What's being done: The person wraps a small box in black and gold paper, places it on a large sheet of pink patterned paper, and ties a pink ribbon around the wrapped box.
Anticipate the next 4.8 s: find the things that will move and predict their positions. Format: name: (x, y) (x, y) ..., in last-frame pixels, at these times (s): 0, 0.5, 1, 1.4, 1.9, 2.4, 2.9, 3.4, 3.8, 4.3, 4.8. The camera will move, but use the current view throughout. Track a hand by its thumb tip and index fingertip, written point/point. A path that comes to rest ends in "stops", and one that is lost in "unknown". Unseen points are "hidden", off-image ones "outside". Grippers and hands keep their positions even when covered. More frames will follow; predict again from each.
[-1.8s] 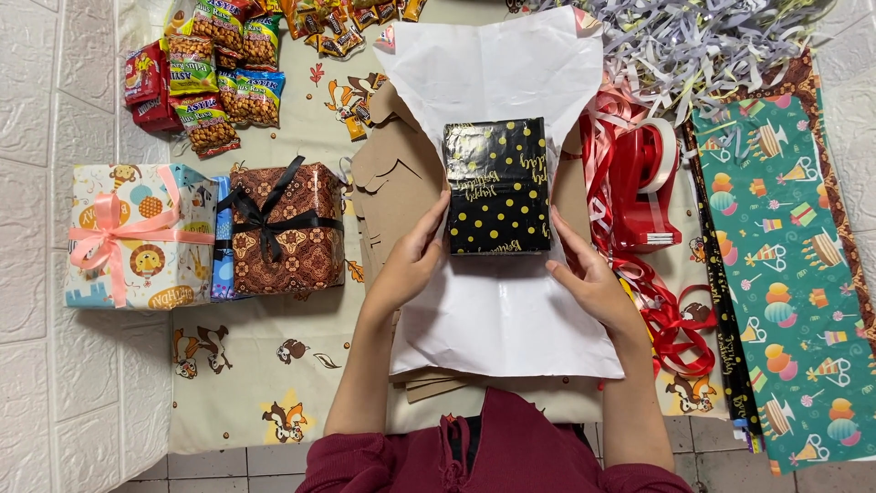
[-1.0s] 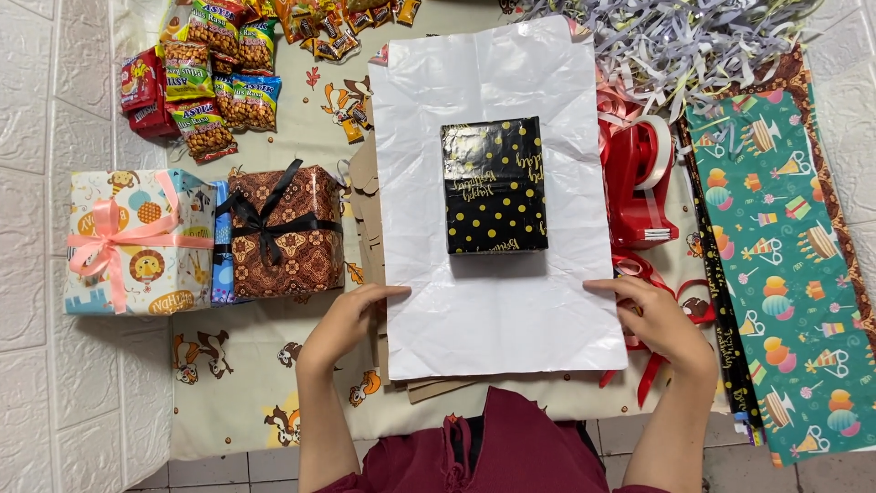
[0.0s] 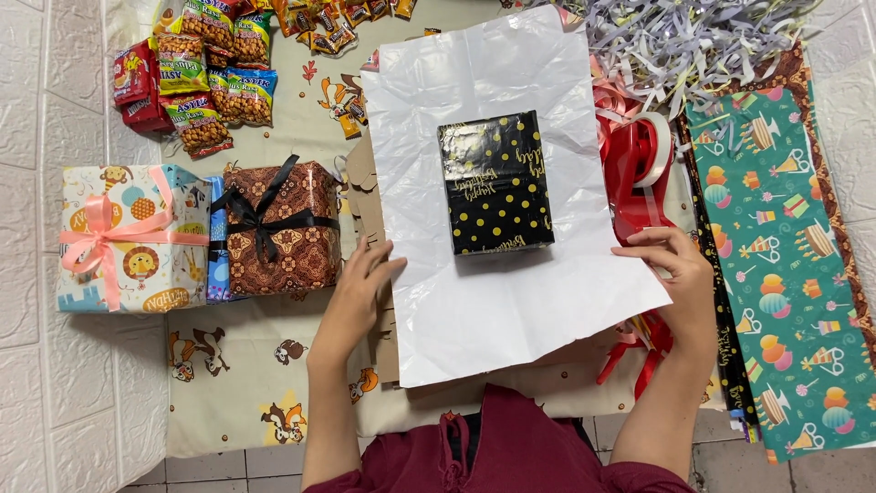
left hand: (372, 291)/(405, 264) (398, 319)/(420, 300) (381, 251)/(385, 238) (378, 245)/(364, 225) (336, 262)/(388, 261) (455, 272)/(437, 232) (469, 279)/(431, 233) (469, 279)/(422, 233) (471, 279)/(414, 232) (469, 282)/(425, 232) (469, 281)/(424, 231)
right hand: (625, 259)/(615, 248) (634, 271)/(619, 264) (635, 241)/(625, 229) (612, 236)/(614, 235) (629, 289)/(603, 283) (523, 263)/(548, 224) (549, 211)/(552, 174) (503, 257)/(488, 200) (525, 245)/(489, 214) (533, 243)/(494, 214) (533, 242)/(495, 214)

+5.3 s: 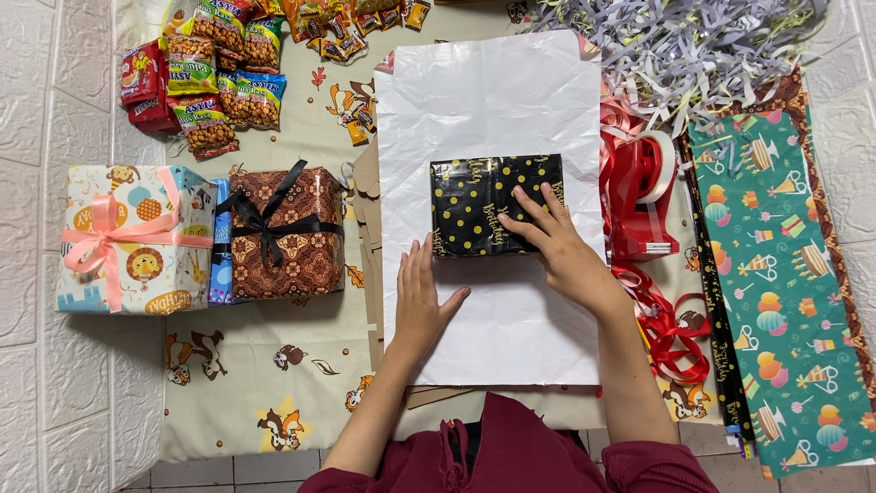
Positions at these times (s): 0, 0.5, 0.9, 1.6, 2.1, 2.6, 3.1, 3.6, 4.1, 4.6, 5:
black and gold polka-dot gift box: (497, 205) (497, 208) (497, 208) (497, 208) (497, 208) (496, 207) (417, 190) (467, 209) (466, 186) (473, 188) (488, 186)
pink patterned wrapping sheet with white back: (491, 211) (491, 211) (491, 211) (491, 211) (491, 211) (494, 218) (581, 197) (796, 289) (780, 309) stops
red ribbon: (660, 312) (660, 312) (660, 312) (660, 312) (660, 312) (660, 312) (660, 312) (660, 312) (660, 312) (617, 173) (646, 133)
left hand: (472, 289)/(429, 239) (402, 307)/(419, 284) (373, 366)/(410, 333) (386, 396)/(409, 352) (414, 342)/(418, 315) (449, 225)/(427, 205) (359, 238)/(370, 216) (410, 225)/(399, 209) (417, 215)/(399, 197) (427, 214)/(407, 192) (428, 171)/(429, 151)
right hand: (534, 253)/(498, 225) (619, 302)/(583, 281) (635, 354)/(591, 314) (618, 363)/(590, 344) (628, 311)/(607, 298) (584, 273)/(600, 251) (704, 224)/(717, 192) outside (502, 239)/(545, 184) (592, 189)/(593, 179) (653, 155)/(673, 135)

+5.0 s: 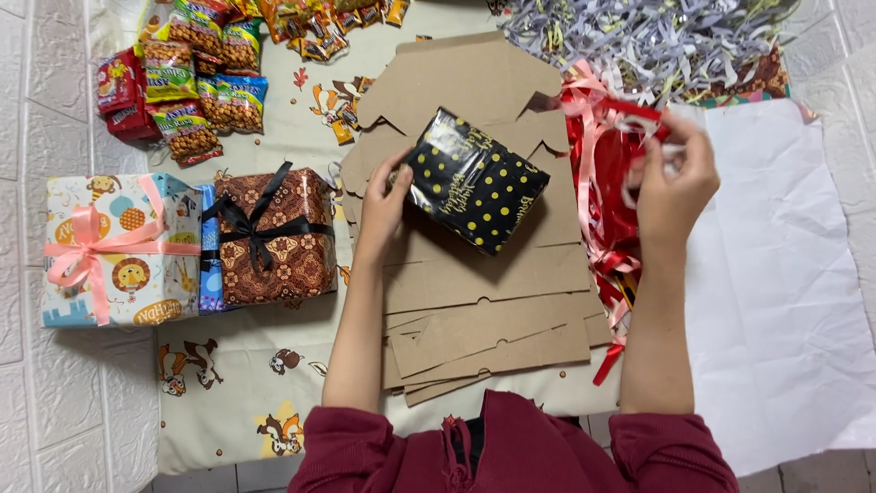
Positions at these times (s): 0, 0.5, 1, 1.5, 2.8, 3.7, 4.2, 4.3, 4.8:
black and gold polka-dot gift box: (474, 181) (476, 198) (476, 215) stops
pink ribbon: hidden (603, 273) (594, 260) (686, 202) (673, 191) (684, 154) (541, 170) (534, 157) (493, 176)
red ribbon: (623, 116) (550, 130) stops
left hand: (413, 168)/(412, 149) (406, 154)/(417, 153) (418, 161)/(430, 162) (417, 164)/(428, 166) (612, 182)/(602, 174) (696, 123)/(629, 138) (338, 192)/(345, 192) (333, 188)/(343, 174) (411, 180)/(399, 158)
right hand: (634, 142)/(653, 120) (611, 263)/(602, 252) (593, 270)/(602, 262) (718, 214)/(713, 208) (723, 194)/(721, 197) (723, 164)/(719, 162) (662, 128)/(670, 120) (616, 133)/(615, 126) (488, 293)/(500, 221)

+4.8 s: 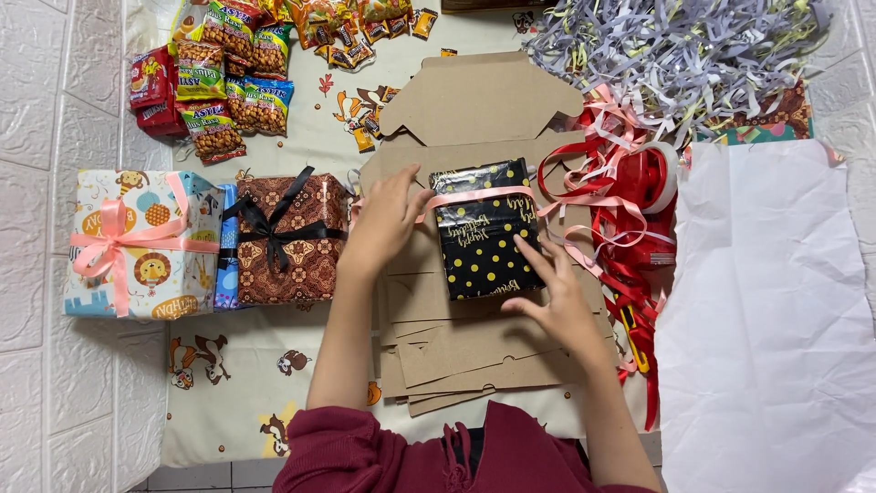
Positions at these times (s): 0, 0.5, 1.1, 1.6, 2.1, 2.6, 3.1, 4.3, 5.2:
black and gold polka-dot gift box: (487, 230) (497, 256) (510, 304) (497, 301) (497, 301) (497, 301) (497, 301) (497, 301) (495, 293)
pink ribbon: (512, 192) (520, 220) (528, 214) (507, 226) (499, 206) (497, 201) (488, 211) (483, 181) (488, 197)
left hand: (431, 192)/(420, 168) (435, 203)/(428, 209) (436, 189)/(434, 188) (473, 213)/(486, 221) (443, 253)/(441, 229) (482, 201)/(481, 225) (436, 197)/(435, 199) (414, 190)/(416, 193) (425, 204)/(426, 207)
right hand: (499, 307)/(516, 237) (516, 325)/(519, 278) (544, 370)/(539, 320) (517, 196)/(483, 201) (516, 206)/(516, 195) (514, 197)/(506, 203) (552, 220)/(535, 197) (532, 177)/(527, 162) (520, 284)/(525, 264)

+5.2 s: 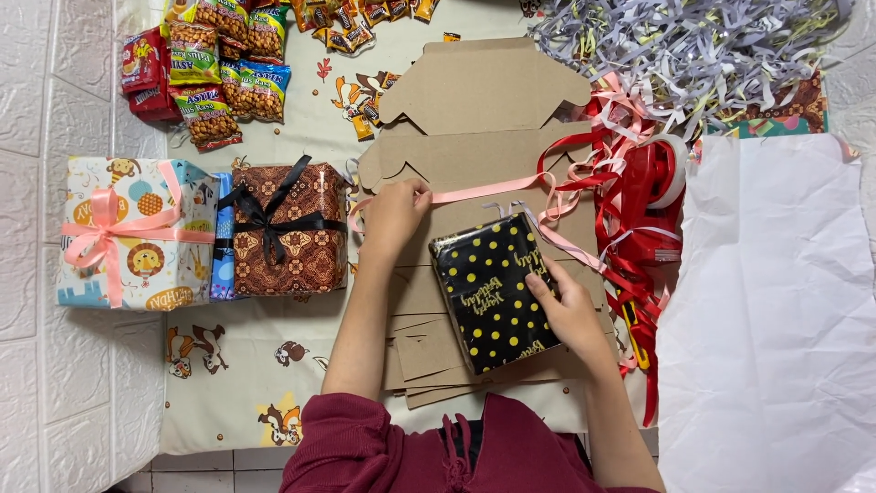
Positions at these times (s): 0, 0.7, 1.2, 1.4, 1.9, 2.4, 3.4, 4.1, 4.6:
black and gold polka-dot gift box: (498, 292) (483, 204) (486, 220) stops
pink ribbon: (493, 189) (428, 201) (421, 199) (558, 196) (555, 223) (541, 116) (511, 162) (483, 173) (498, 176)
left hand: (428, 196)/(429, 198) (423, 195)/(421, 197) (419, 177)/(422, 190) (409, 179)/(420, 193) (435, 167)/(447, 147) (513, 121)/(544, 135) (516, 152)/(544, 143) (482, 159)/(514, 117) (499, 166)/(496, 167)
right hand: (524, 281)/(529, 260) (512, 193)/(530, 176) (554, 200)/(566, 186) (566, 192)/(567, 184) (578, 214)/(542, 188) (535, 172)/(532, 174) (546, 145)/(559, 125) (484, 191)/(508, 124) (504, 162)/(486, 91)

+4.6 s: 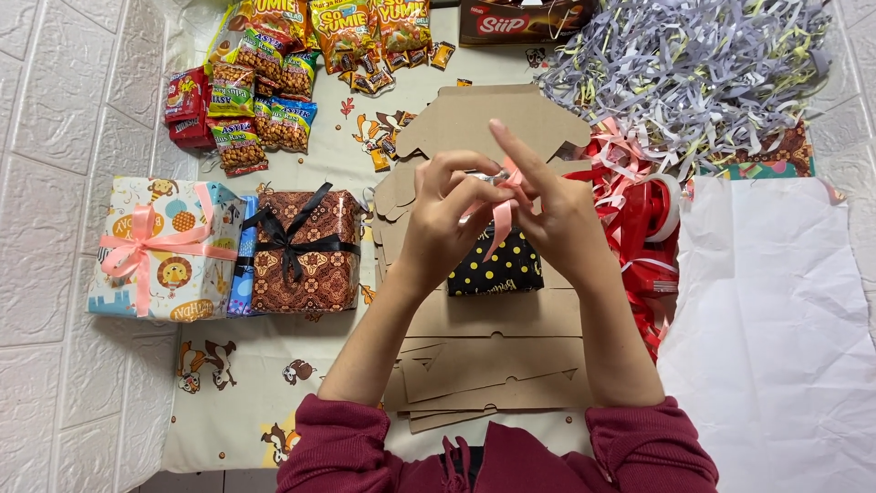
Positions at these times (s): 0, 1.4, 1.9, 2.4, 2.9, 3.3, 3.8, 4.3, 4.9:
black and gold polka-dot gift box: (493, 246) (493, 246) (485, 228) stops
pink ribbon: (505, 203) (484, 223) (481, 222) (473, 226) (483, 223) (494, 214) (494, 211) (492, 229) (485, 223)
left hand: (506, 194)/(504, 195) (459, 241)/(461, 235) (461, 251)/(451, 249) (457, 273)/(449, 263) (479, 231)/(483, 224) (459, 195)/(469, 192) (478, 200)/(487, 188) (482, 215)/(493, 197) (488, 210)/(499, 215)
right hand: (510, 192)/(496, 130) (507, 204)/(512, 201) (504, 199)/(516, 200) (499, 198)/(502, 199) (496, 219)/(495, 212) (497, 223)/(495, 200) (487, 210)/(489, 175) (487, 202)/(485, 197) (488, 196)/(482, 185)

